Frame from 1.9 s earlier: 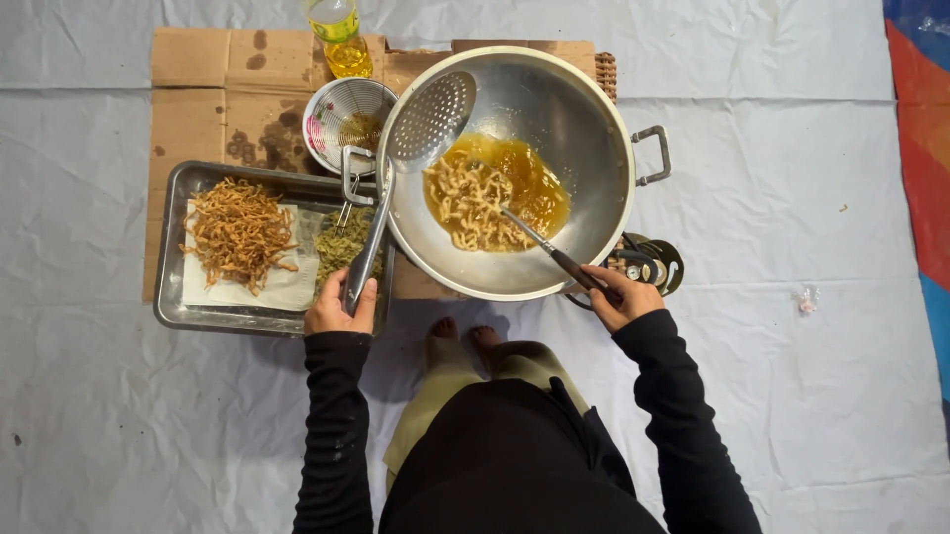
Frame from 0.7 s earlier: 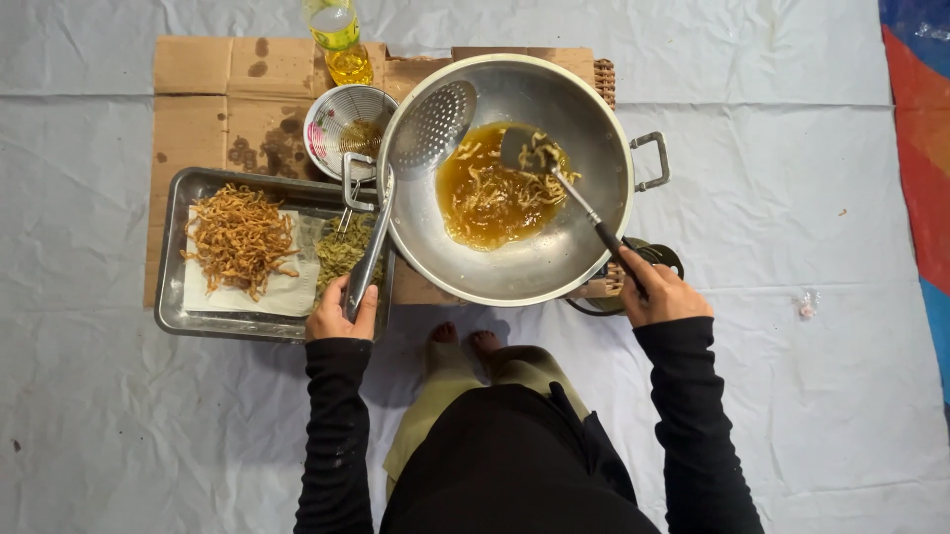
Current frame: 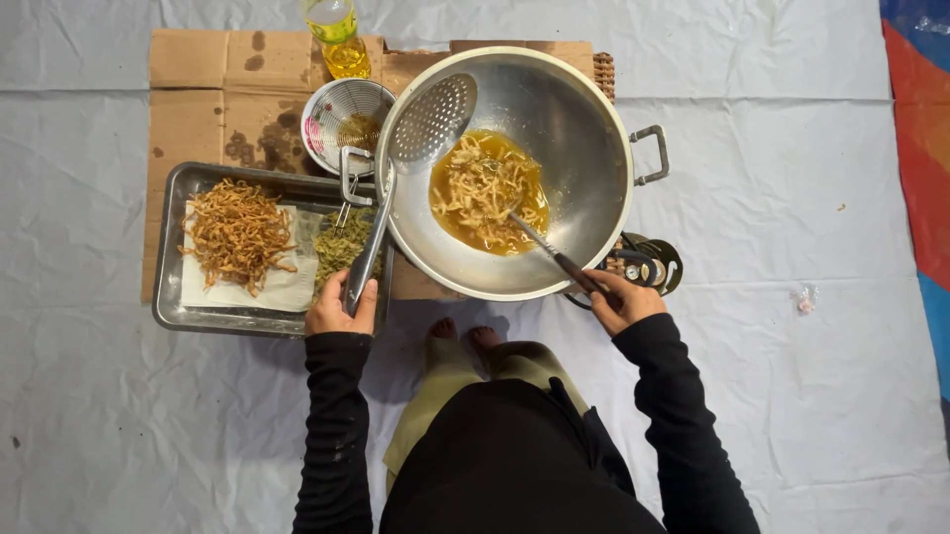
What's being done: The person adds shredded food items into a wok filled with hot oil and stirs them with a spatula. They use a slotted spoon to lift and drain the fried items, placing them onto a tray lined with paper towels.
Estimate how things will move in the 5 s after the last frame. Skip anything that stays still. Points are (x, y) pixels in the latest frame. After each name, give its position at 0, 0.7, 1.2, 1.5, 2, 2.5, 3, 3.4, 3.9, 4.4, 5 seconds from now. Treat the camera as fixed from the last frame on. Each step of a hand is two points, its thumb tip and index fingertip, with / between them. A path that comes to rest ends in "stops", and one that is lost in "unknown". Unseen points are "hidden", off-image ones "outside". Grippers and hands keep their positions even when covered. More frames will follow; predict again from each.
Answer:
metal spatula with dark handle: (540, 240) (576, 203) (556, 192) (532, 233) (605, 187) (535, 248) (538, 242) (564, 222) (601, 178) (567, 208) (533, 256)
batch of pale shredded food strips: (482, 187) (494, 191) (494, 185) (480, 208) (507, 185) (480, 215) (501, 199) (519, 201) (510, 167) (496, 178) (469, 227)
right hand: (592, 298)/(586, 273) (626, 280)/(620, 250) (594, 262)/(591, 235) (595, 293)/(587, 265) (646, 268)/(644, 239) (596, 304)/(588, 278) (610, 300)/(600, 275) (617, 289)/(612, 262) (642, 260)/(636, 231) (610, 278)/(606, 252) (598, 302)/(587, 278)

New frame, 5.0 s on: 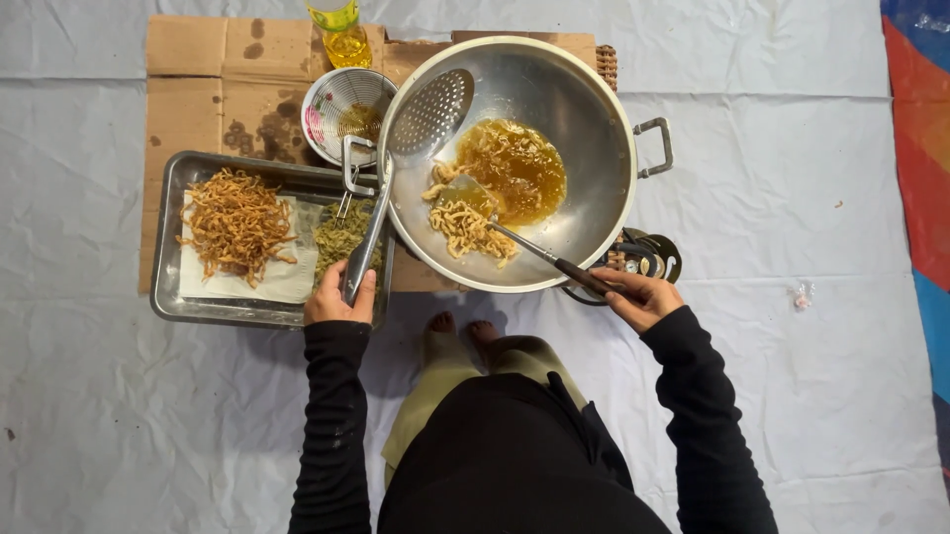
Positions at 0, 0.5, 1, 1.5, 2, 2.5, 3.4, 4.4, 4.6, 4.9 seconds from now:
metal spatula with dark handle: (534, 248) (579, 181) (543, 202) (532, 242) (578, 205) (578, 235) (589, 169) (531, 243) (546, 227) (593, 195)
batch of pale shredded food strips: (471, 218) (485, 177) (482, 175) (473, 206) (490, 191) (490, 190) (488, 172) (467, 217) (486, 205) (491, 190)
right hand: (600, 294)/(589, 270) (620, 256)/(620, 230) (592, 262)/(588, 239) (599, 287)/(587, 264) (639, 276)/(636, 250) (632, 297)/(627, 272) (628, 246)/(626, 218) (602, 291)/(590, 267) (619, 290)/(612, 262) (646, 274)/(644, 247)

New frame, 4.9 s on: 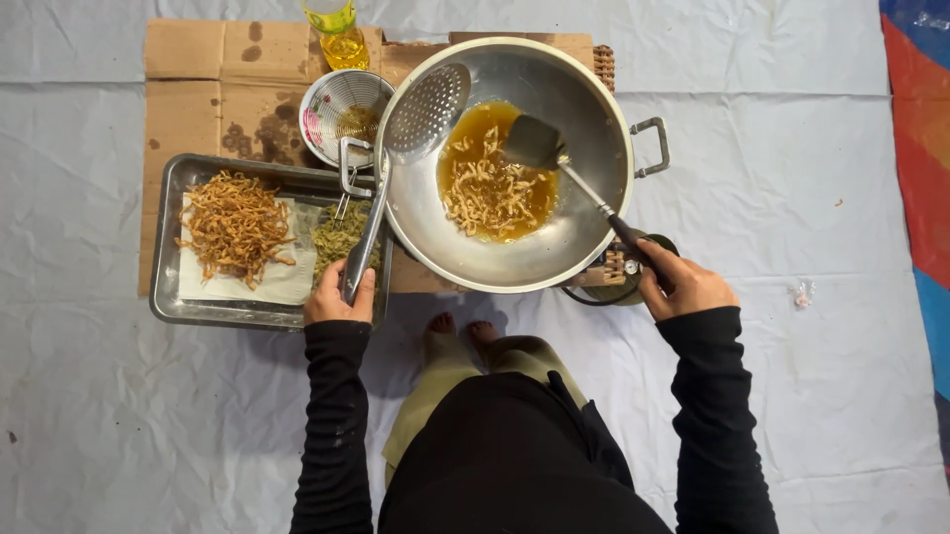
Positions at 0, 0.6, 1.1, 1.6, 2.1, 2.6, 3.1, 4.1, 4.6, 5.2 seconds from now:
perforated metal slotted spoon: (399, 141) (395, 140) (395, 137) (396, 135) (401, 140) (401, 140) (401, 143) (403, 142) (401, 141) (417, 131)
metal spatula with dark handle: (591, 194) (547, 234) (530, 244) (526, 242) (563, 193) (572, 180) (530, 239) (586, 203) (542, 249) (596, 173)
batch of pale shredded food strips: (488, 190) (483, 194) (460, 221) (495, 169) (499, 166) (496, 169) (472, 196) (495, 180) (473, 218) (488, 176)
left hand: (369, 270)/(349, 265) (367, 271)/(347, 266) (369, 269)/(347, 264) (368, 267)/(349, 262) (371, 269)/(351, 264) (370, 268)/(350, 264) (370, 270)/(349, 265) (372, 270)/(351, 265) (370, 270)/(350, 265) (377, 242)/(356, 235)
right hand: (644, 274)/(642, 247) (609, 294)/(601, 269) (600, 291)/(587, 268) (601, 294)/(591, 269) (614, 265)/(610, 239) (614, 255)/(608, 229) (593, 284)/(580, 262) (633, 276)/(631, 251) (613, 296)/(602, 273) (645, 256)/(646, 228)

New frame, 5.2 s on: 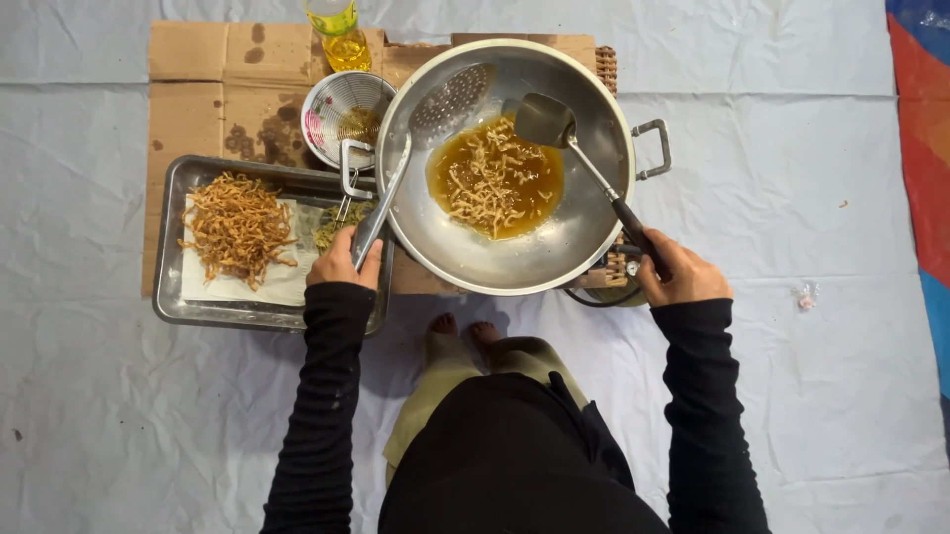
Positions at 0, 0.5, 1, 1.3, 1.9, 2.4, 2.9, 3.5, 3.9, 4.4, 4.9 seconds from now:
perforated metal slotted spoon: (417, 132) (435, 154) (431, 168) (430, 172) (448, 189) (429, 167) (419, 153) (412, 148) (414, 151) (431, 165) (425, 162)
metal spatula with dark handle: (597, 175) (581, 195) (538, 241) (542, 238) (570, 183) (601, 175) (564, 197) (548, 253) (543, 245) (560, 196) (599, 163)
batch of pale shredded food strips: (488, 178) (491, 180) (468, 201) (470, 198) (489, 198) (475, 171) (464, 156) (454, 151) (458, 152) (481, 185) (478, 157)
left hand: (377, 243)/(356, 236) (389, 245)/(369, 240) (386, 254)/(363, 252) (381, 252)/(358, 253) (394, 262)/(384, 277) (385, 254)/(376, 268) (380, 253)/(373, 269) (376, 251)/(373, 264) (380, 255)/(375, 268) (394, 266)/(397, 279) (389, 262)/(396, 275)
right hand: (645, 259)/(646, 230) (623, 268)/(622, 243) (610, 290)/(600, 268) (612, 285)/(602, 262) (631, 268)/(628, 239) (646, 257)/(646, 231) (618, 267)/(615, 241) (625, 293)/(611, 271) (614, 283)/(603, 263) (630, 270)/(625, 241) (644, 249)/(644, 221)

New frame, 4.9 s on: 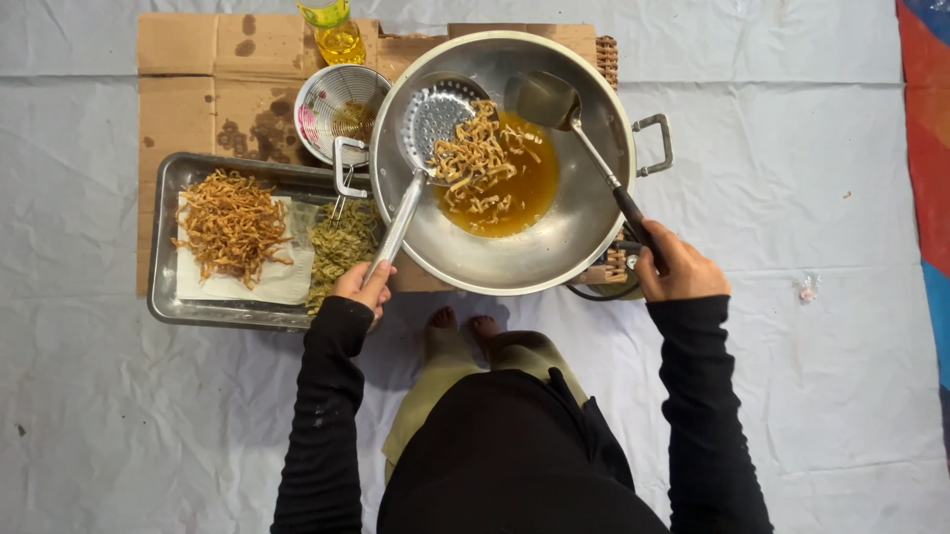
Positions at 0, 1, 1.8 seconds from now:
perforated metal slotted spoon: (422, 159) (413, 141) (411, 142)
metal spatula with dark handle: (598, 160) (540, 245) (534, 250)
batch of pale shredded food strips: (475, 154) (459, 136) (457, 134)
right hand: (645, 248)/(644, 219) (621, 293)/(610, 272) (616, 293)/(597, 274)

